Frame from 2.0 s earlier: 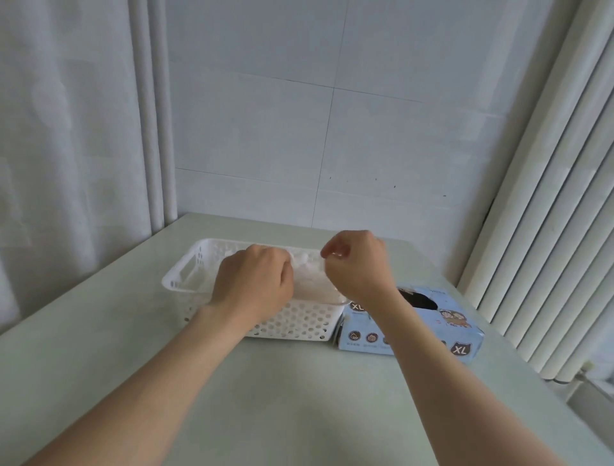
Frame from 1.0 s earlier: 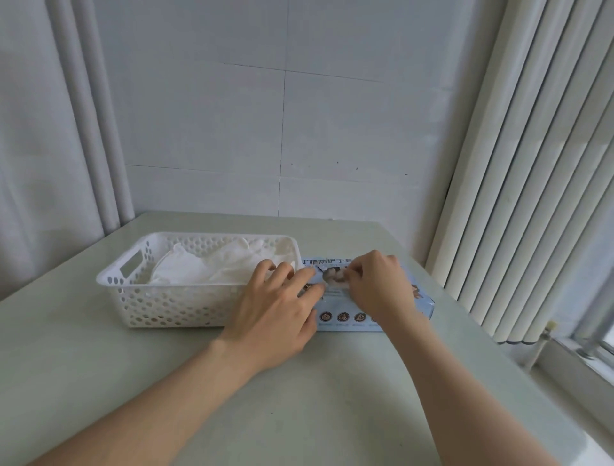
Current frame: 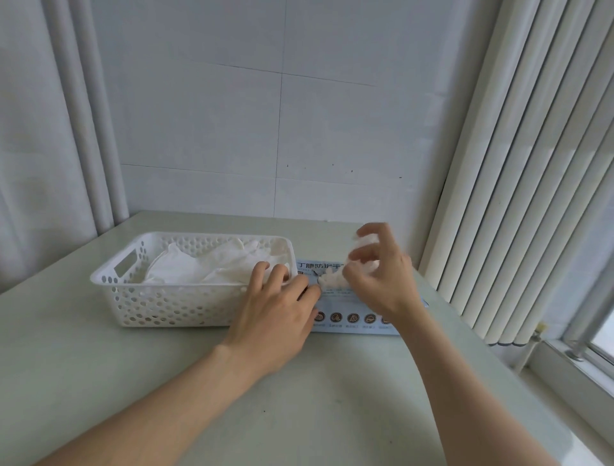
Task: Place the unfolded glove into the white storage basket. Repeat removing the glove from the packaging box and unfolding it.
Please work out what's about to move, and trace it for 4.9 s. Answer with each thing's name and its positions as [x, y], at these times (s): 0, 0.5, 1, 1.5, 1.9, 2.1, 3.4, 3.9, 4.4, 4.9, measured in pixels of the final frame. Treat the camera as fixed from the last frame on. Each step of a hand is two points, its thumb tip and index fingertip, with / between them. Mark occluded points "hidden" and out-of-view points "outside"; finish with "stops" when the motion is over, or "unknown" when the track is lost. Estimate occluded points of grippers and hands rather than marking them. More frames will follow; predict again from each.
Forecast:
white disposable glove: [345, 272] [354, 269] [364, 254] [385, 249] [334, 281] [325, 277] [309, 275] [293, 285] [281, 297] [285, 283]
left hand: [315, 307]/[310, 295] [310, 311]/[305, 301] [356, 316]/[348, 273] [348, 300]/[349, 286] [318, 250]/[309, 226] [292, 256]/[284, 227] [294, 226]/[277, 263] [264, 217]/[253, 250] [275, 220]/[277, 233] [239, 200]/[237, 228]
right hand: [354, 267]/[359, 237] [372, 256]/[381, 240] [373, 239]/[372, 238] [413, 212]/[415, 212] [328, 258]/[326, 235] [331, 253]/[331, 228] [316, 251]/[328, 261] [331, 246]/[322, 256] [302, 272]/[307, 284] [303, 256]/[314, 261]

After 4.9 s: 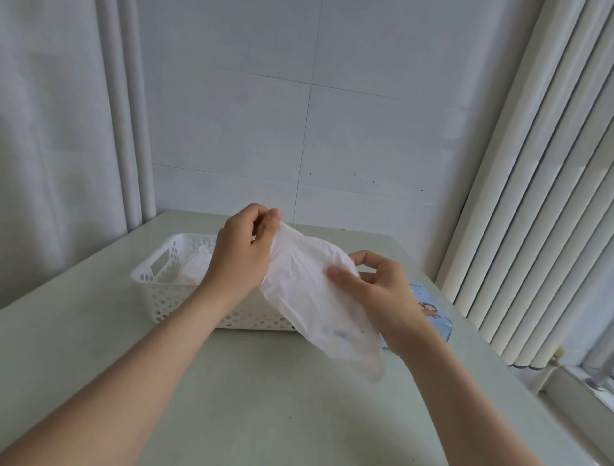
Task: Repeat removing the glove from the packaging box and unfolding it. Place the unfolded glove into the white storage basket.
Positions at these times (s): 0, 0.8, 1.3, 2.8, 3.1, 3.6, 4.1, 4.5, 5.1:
white disposable glove: [315, 293] [250, 263] [254, 272] [251, 269] [251, 269] [251, 269] [251, 269] hidden hidden
white disposable glove: hidden [395, 292] hidden [361, 291] [367, 286] [393, 281] [372, 288] [353, 286] [325, 283]
left hand: [274, 210]/[270, 236] [200, 239]/[195, 214] [231, 273]/[229, 271] [342, 315]/[337, 298] [338, 321]/[345, 299] [335, 318]/[343, 297] [368, 295]/[353, 265] [326, 266]/[312, 254] [312, 265]/[304, 259]
right hand: [332, 268]/[342, 273] [260, 246]/[275, 226] [277, 285]/[278, 268] [380, 276]/[373, 276] [391, 264]/[387, 268] [453, 243]/[439, 250] [416, 245]/[394, 259] [398, 256]/[389, 260] [332, 289]/[332, 282]

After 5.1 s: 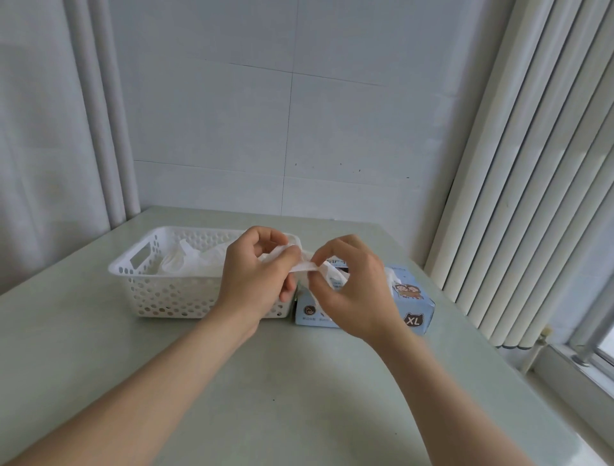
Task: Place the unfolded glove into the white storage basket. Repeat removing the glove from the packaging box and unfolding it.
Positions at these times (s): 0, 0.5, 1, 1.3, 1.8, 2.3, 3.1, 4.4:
white disposable glove: [305, 267] [323, 282] [299, 303] [303, 293] [289, 269] [257, 242] [238, 252] [239, 252]
white disposable glove: hidden hidden hidden hidden hidden [378, 278] hidden [343, 276]
left hand: [293, 250]/[284, 245] [321, 244]/[318, 262] [286, 228]/[263, 259] [287, 233]/[290, 236] [254, 211]/[256, 213] [203, 212]/[229, 214] [206, 250]/[205, 270] [320, 304]/[317, 284]
right hand: [313, 274]/[313, 267] [328, 236]/[323, 248] [335, 271]/[340, 286] [331, 252]/[312, 265] [328, 249]/[325, 263] [283, 197]/[294, 200] [255, 269]/[261, 257] [365, 270]/[357, 269]

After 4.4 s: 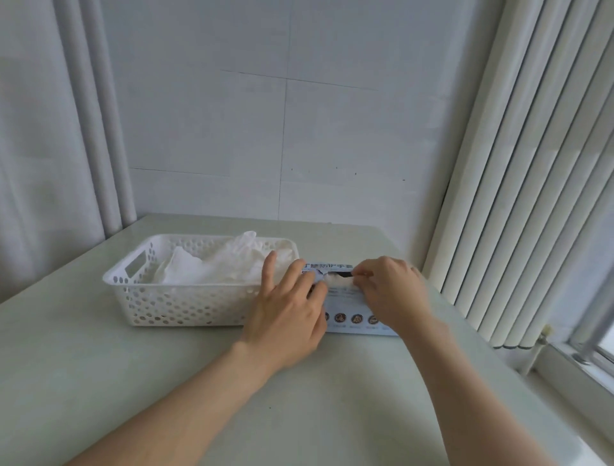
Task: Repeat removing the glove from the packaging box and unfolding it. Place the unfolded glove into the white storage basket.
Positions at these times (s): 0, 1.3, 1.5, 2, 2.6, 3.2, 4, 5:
white disposable glove: [340, 281] [345, 277] [347, 268] [382, 244] [343, 266] [296, 299] [315, 299] [235, 250]
left hand: [316, 309]/[313, 289] [321, 314]/[327, 281] [321, 317]/[331, 282] [321, 312]/[320, 283] [320, 255]/[315, 238] [297, 249]/[303, 258] [280, 251]/[282, 244] [187, 208]/[196, 214]
right hand: [361, 273]/[354, 273] [364, 264]/[354, 270] [366, 250]/[358, 254] [414, 244]/[406, 222] [357, 265]/[343, 244] [332, 246]/[325, 236] [337, 263]/[329, 276] [254, 205]/[271, 200]

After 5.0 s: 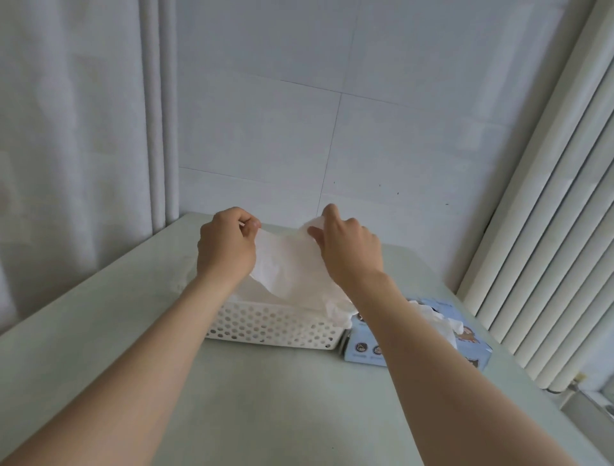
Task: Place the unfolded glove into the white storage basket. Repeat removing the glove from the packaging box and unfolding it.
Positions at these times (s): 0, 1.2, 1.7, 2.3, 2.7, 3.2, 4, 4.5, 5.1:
white disposable glove: [293, 269] [313, 291] [296, 277] [296, 277] [296, 277] [296, 277] hidden hidden hidden
white disposable glove: [439, 324] [439, 324] [403, 310] [411, 300] [420, 298] [422, 300] [381, 356] [382, 344] [383, 336]
left hand: [249, 221]/[257, 228] [299, 266]/[303, 273] [371, 326]/[369, 320] [393, 334]/[377, 313] [390, 333]/[373, 317] [395, 309]/[379, 272] [374, 285]/[378, 301] [385, 291]/[376, 296] [353, 289]/[361, 289]
right hand: [315, 225]/[331, 221] [337, 286]/[310, 282] [399, 316]/[391, 304] [426, 278]/[416, 282] [458, 267]/[443, 268] [442, 268]/[434, 265] [378, 300]/[378, 280] [390, 297]/[380, 296] [395, 276]/[379, 293]

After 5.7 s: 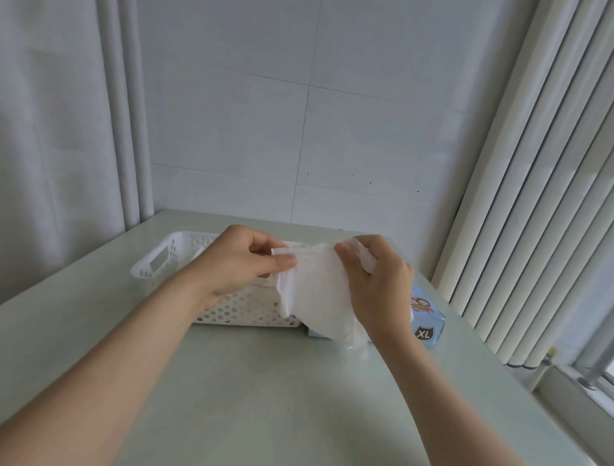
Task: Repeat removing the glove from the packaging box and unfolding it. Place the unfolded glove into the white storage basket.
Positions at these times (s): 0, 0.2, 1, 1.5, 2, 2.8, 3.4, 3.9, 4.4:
white disposable glove: [321, 288] [301, 269] [234, 254] [242, 259] [248, 258] [240, 265] stops
white disposable glove: hidden hidden [396, 299] [396, 299] [396, 299] [352, 285] [367, 274] [379, 266] [357, 280]
left hand: [298, 260]/[292, 257] [274, 232]/[281, 239] [197, 236]/[210, 231] [216, 254]/[238, 252] [224, 247]/[215, 267] [328, 306]/[330, 297] [337, 310]/[329, 304] [348, 293]/[333, 280] [331, 263]/[334, 277]
right hand: [346, 242]/[349, 250] [341, 230]/[351, 241] [239, 234]/[257, 207] [247, 273]/[246, 240] [265, 287]/[269, 262] [367, 282]/[362, 284] [388, 252]/[382, 257] [411, 239]/[399, 243] [374, 267]/[377, 274]

